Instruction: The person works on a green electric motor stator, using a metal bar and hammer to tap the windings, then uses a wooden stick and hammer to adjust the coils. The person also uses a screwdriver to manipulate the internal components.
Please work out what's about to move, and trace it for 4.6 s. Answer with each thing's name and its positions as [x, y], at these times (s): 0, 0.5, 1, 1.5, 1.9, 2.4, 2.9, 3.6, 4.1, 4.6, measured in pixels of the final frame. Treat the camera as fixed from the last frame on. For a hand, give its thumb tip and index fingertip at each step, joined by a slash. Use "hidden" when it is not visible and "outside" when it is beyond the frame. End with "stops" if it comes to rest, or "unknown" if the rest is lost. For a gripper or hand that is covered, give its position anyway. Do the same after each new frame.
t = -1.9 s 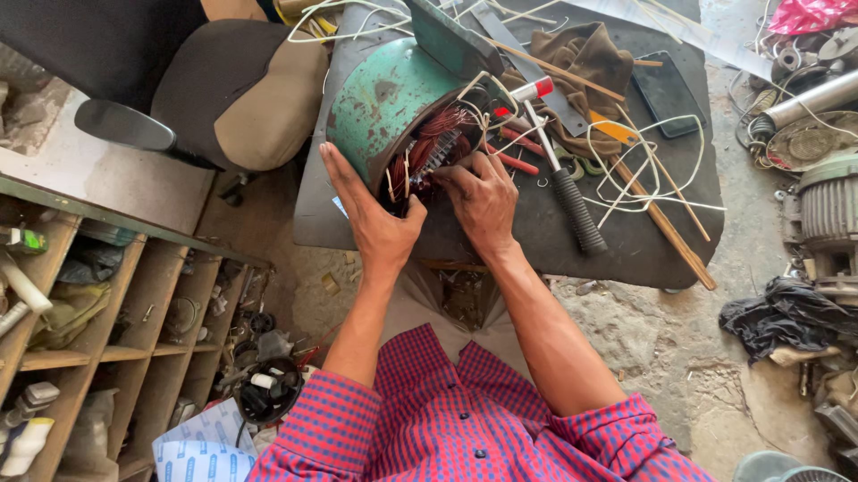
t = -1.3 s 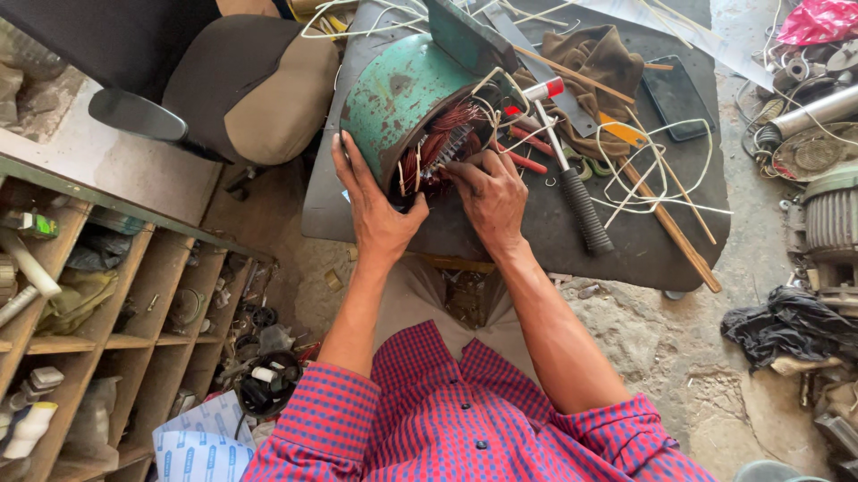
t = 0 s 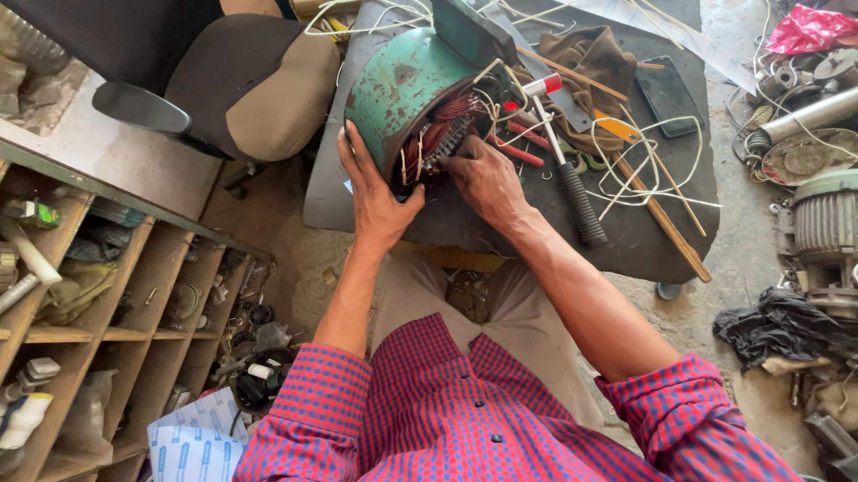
green electric motor stator: [424, 99] [425, 95] [427, 98] [430, 98] [428, 91] [416, 97] [403, 101] [399, 111] stops
left hand: [421, 186]/[343, 124] [425, 186]/[347, 125] [425, 185]/[347, 125] [425, 186]/[351, 124] [415, 181]/[346, 112] [373, 171]/[328, 73] [378, 183]/[321, 103] [344, 184]/[334, 166] [356, 231]/[328, 208] [355, 244]/[323, 210]
right hand: [453, 173]/[440, 163] [453, 172]/[443, 160] [455, 167]/[451, 154] [479, 176]/[477, 161] [513, 209]/[511, 199] [505, 198]/[508, 189] [516, 196]/[524, 189] [525, 188]/[526, 178] [539, 172]/[538, 156] [547, 128]/[561, 109]

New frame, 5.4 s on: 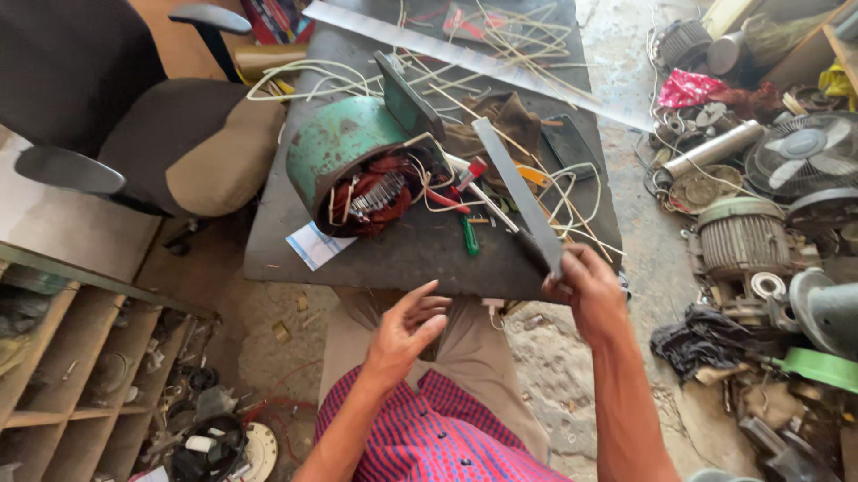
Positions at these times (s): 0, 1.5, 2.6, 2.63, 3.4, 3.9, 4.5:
flat dark metal bar: [519, 195] [351, 358] [311, 308] [311, 308] [306, 338] [301, 382] [335, 390]
shiny metal cylinder rod: hidden hidden hidden hidden [432, 79] [506, 108] [572, 288]
left hand: [444, 318]/[440, 280] [409, 360]/[407, 351] [403, 335]/[402, 326] [402, 335]/[401, 326] [408, 328]/[408, 321] [425, 322]/[426, 317] [433, 312]/[431, 299]
right hand: [568, 258]/[556, 253] [459, 155]/[462, 148] [454, 152]/[459, 148] [453, 151]/[458, 147] [419, 77]/[421, 76] [495, 134]/[497, 133] [566, 329]/[567, 336]

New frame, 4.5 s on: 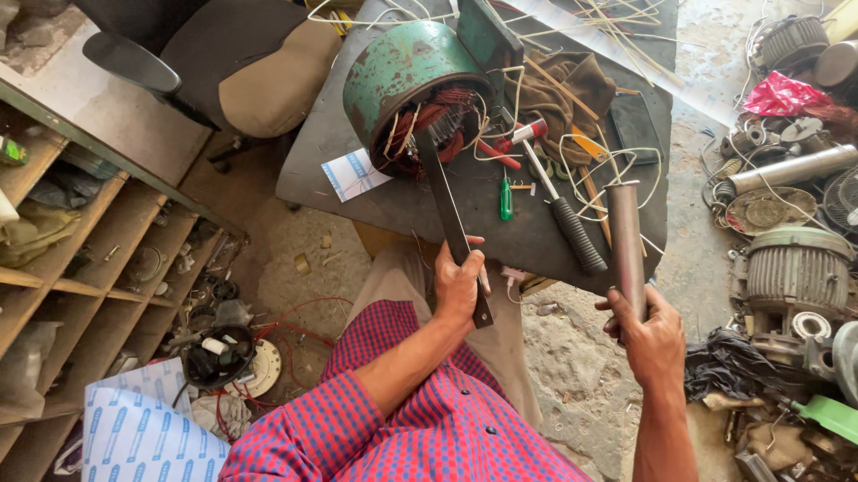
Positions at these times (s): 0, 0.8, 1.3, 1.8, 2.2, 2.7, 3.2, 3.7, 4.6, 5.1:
flat dark metal bar: [452, 225] [449, 209] [450, 211] [446, 205] [449, 209] [456, 211] [453, 212] [460, 220] [456, 213] [452, 217]
shiny metal cylinder rod: [626, 254] [543, 216] [490, 190] [481, 162] [484, 161] [495, 184] [481, 177] [474, 183] [491, 178] [474, 178]
left hand: [480, 253]/[479, 241] [478, 226]/[478, 218] [479, 222]/[481, 218] [481, 225]/[480, 218] [483, 230]/[481, 222] [489, 216]/[497, 214] [484, 228]/[490, 228] [488, 232]/[494, 234] [483, 220]/[488, 221] [479, 224]/[483, 225]
right hand: [612, 292]/[609, 301] [543, 262]/[559, 262] [509, 226]/[525, 198] [502, 205]/[506, 160] [499, 204]/[506, 159] [512, 222]/[518, 180] [500, 214]/[505, 169] [497, 216]/[498, 169] [509, 218]/[514, 169] [497, 210]/[496, 160]

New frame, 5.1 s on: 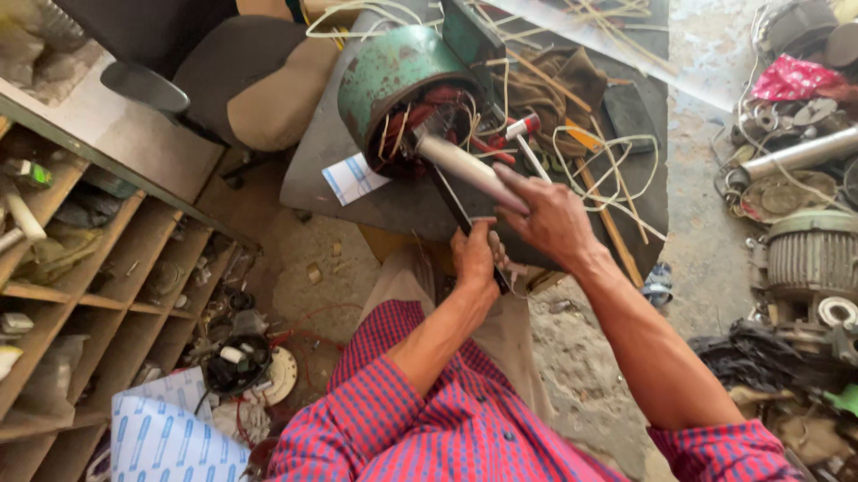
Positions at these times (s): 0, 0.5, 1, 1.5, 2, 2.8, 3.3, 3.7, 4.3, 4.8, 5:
flat dark metal bar: [459, 214] [460, 211] [490, 218] [465, 206] [468, 202] [472, 211] [473, 207] [479, 217] [483, 206] [474, 202] [472, 203]
shiny metal cylinder rod: [476, 174] [487, 167] [558, 194] [560, 201] [533, 181] [500, 165] [486, 157] [490, 169] [547, 179] [528, 176] [516, 166]
left hand: [485, 220]/[489, 221] [491, 224]/[493, 226] [525, 254]/[526, 250] [499, 223]/[501, 224] [499, 207]/[496, 211] [504, 219]/[507, 218] [503, 217]/[507, 216] [507, 228]/[514, 229] [513, 218]/[516, 219] [506, 211]/[508, 214] [502, 211]/[510, 208]
right hand: [500, 205]/[497, 155] [504, 209]/[503, 161] [563, 234]/[581, 193] [567, 241]/[585, 201] [545, 222]/[558, 176] [524, 198]/[515, 148] [519, 202]/[512, 156] [522, 211]/[513, 164] [560, 214]/[571, 169] [544, 213]/[551, 166] [537, 207]/[541, 158]

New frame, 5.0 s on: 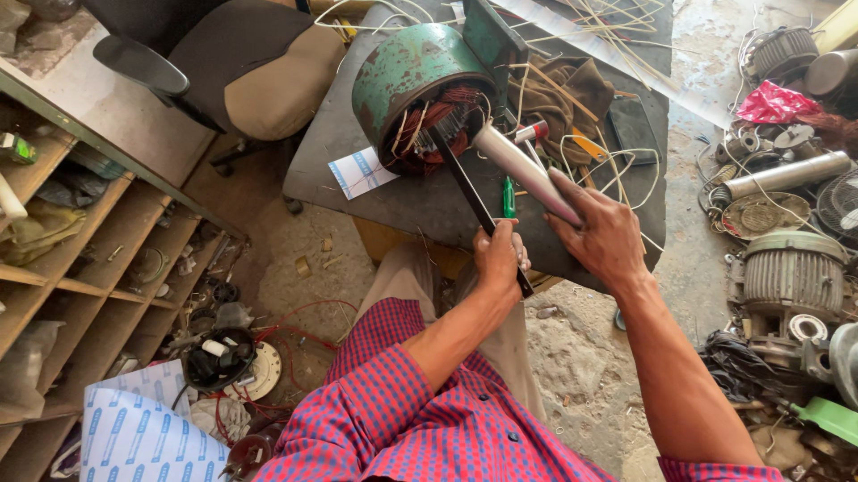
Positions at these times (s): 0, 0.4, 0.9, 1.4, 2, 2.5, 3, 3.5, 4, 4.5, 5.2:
flat dark metal bar: [479, 210] [481, 210] [479, 212] [482, 201] [489, 220] [496, 216] [488, 207] [488, 210] [491, 211] [499, 210] [497, 206]
shiny metal cylinder rod: [530, 177] [520, 173] [503, 157] [518, 170] [504, 181] [574, 191] [553, 186] [522, 174] [514, 160] [548, 172] [540, 175]
left hand: [508, 220]/[515, 218] [510, 219]/[514, 222] [510, 227]/[515, 228] [510, 207]/[514, 209] [518, 224]/[523, 227] [527, 236]/[530, 238] [521, 220]/[521, 224] [518, 218]/[522, 220] [522, 228]/[528, 224] [533, 229]/[534, 227] [525, 217]/[531, 219]
right hand: [548, 220]/[555, 171] [545, 208]/[540, 159] [528, 201]/[530, 154] [545, 210]/[542, 162] [531, 221]/[524, 170] [583, 231]/[597, 184] [567, 226]/[577, 177] [545, 210]/[539, 159] [533, 200]/[526, 151] [565, 210]/[569, 162] [561, 214]/[565, 164]

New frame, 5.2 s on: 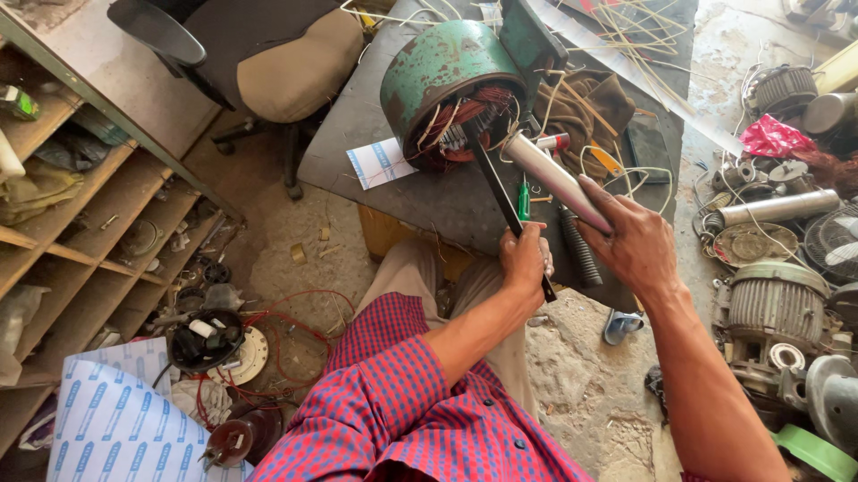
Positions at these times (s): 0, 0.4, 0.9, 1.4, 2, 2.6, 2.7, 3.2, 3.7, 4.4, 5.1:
flat dark metal bar: [508, 212] [508, 212] [516, 230] [504, 221] [505, 220] [498, 211] [500, 213] [504, 231] [504, 231] [499, 214] [504, 222]
shiny metal cylinder rod: [559, 183] [523, 180] [515, 199] [526, 181] [517, 173] [510, 173] [503, 177] [545, 195] [617, 279] [602, 261] [527, 191]
left hand: [536, 225]/[542, 227] [534, 223]/[541, 224] [538, 242]/[551, 239] [529, 237]/[545, 238] [537, 241]/[548, 241] [527, 224]/[536, 225] [527, 228]/[540, 224] [531, 262]/[545, 264] [540, 256]/[531, 264] [529, 232]/[531, 230] [533, 230]/[534, 233]
right hand: [577, 225]/[585, 174] [553, 214]/[542, 163] [553, 231]/[534, 183] [560, 213]/[539, 167] [553, 201]/[528, 154] [550, 197]/[524, 154] [553, 195]/[520, 158] [583, 233]/[573, 181] [623, 327]/[645, 281] [606, 304]/[627, 257] [554, 223]/[552, 176]

